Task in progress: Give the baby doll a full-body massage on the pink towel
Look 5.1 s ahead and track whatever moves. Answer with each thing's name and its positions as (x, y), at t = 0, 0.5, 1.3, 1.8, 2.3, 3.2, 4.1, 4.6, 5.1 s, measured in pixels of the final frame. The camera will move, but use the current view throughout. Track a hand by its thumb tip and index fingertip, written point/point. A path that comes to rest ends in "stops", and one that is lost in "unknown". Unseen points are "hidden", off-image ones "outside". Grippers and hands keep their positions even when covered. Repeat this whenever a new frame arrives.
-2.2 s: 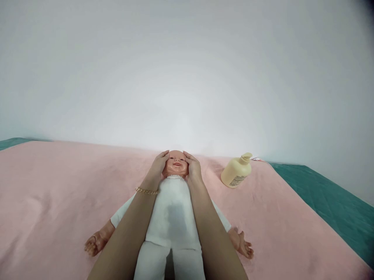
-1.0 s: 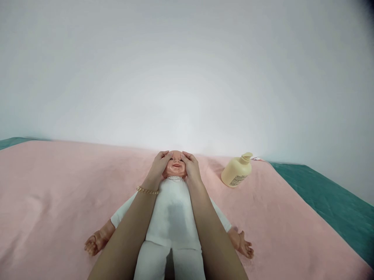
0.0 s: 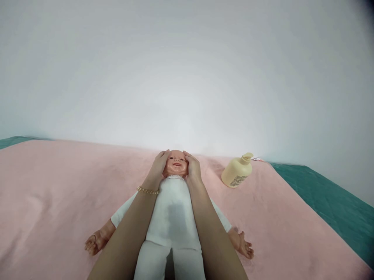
left hand: (171, 150)/(172, 153) (175, 155)/(170, 153) (174, 153)/(171, 153) (171, 154)/(172, 153) (169, 155)/(171, 152) (168, 155)/(171, 155) (177, 173)/(167, 155) (175, 170)/(167, 156) (168, 165)/(165, 155)

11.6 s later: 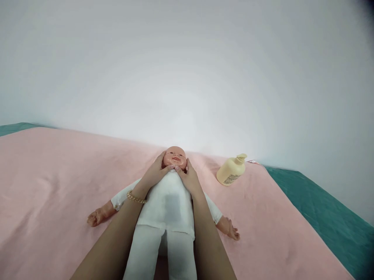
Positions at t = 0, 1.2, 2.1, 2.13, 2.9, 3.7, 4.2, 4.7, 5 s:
left hand: (175, 164)/(169, 151) (169, 159)/(164, 150) (176, 165)/(170, 152) (176, 164)/(170, 152) (171, 160)/(167, 151) (175, 162)/(171, 151) (175, 163)/(168, 152) (172, 160)/(169, 151) (168, 157)/(167, 151)
right hand: (175, 165)/(186, 157) (181, 161)/(189, 158) (176, 165)/(188, 157) (176, 165)/(188, 157) (181, 162)/(188, 157) (177, 164)/(189, 157) (176, 165)/(188, 156) (180, 162)/(188, 157) (184, 161)/(186, 156)

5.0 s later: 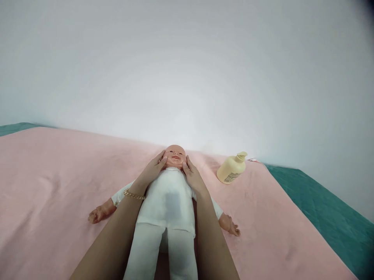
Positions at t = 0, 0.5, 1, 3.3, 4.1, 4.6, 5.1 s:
right hand: (184, 159)/(186, 154) (185, 159)/(188, 155) (182, 159)/(189, 156) (239, 168)/(240, 151) unknown

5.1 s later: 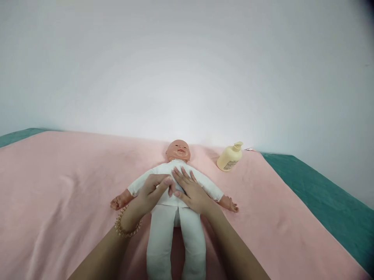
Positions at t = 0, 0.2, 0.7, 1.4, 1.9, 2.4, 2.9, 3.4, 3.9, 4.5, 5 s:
left hand: (169, 177)/(171, 195) (181, 194)/(186, 208) (183, 211)/(190, 207) (166, 173)/(168, 164) (161, 175)/(166, 164) (176, 179)/(180, 172) (191, 205)/(199, 192) (162, 173)/(166, 164) (160, 176)/(163, 165) (159, 174)/(164, 165) (187, 214)/(195, 212)
right hand: (173, 192)/(172, 171) (177, 185)/(179, 166) (186, 178)/(188, 164) (183, 187)/(173, 186) (174, 196)/(167, 182) (185, 178)/(185, 167) (200, 170)/(192, 161) (185, 178)/(184, 165) (173, 205)/(165, 187) (181, 182)/(188, 168) (185, 180)/(188, 169)

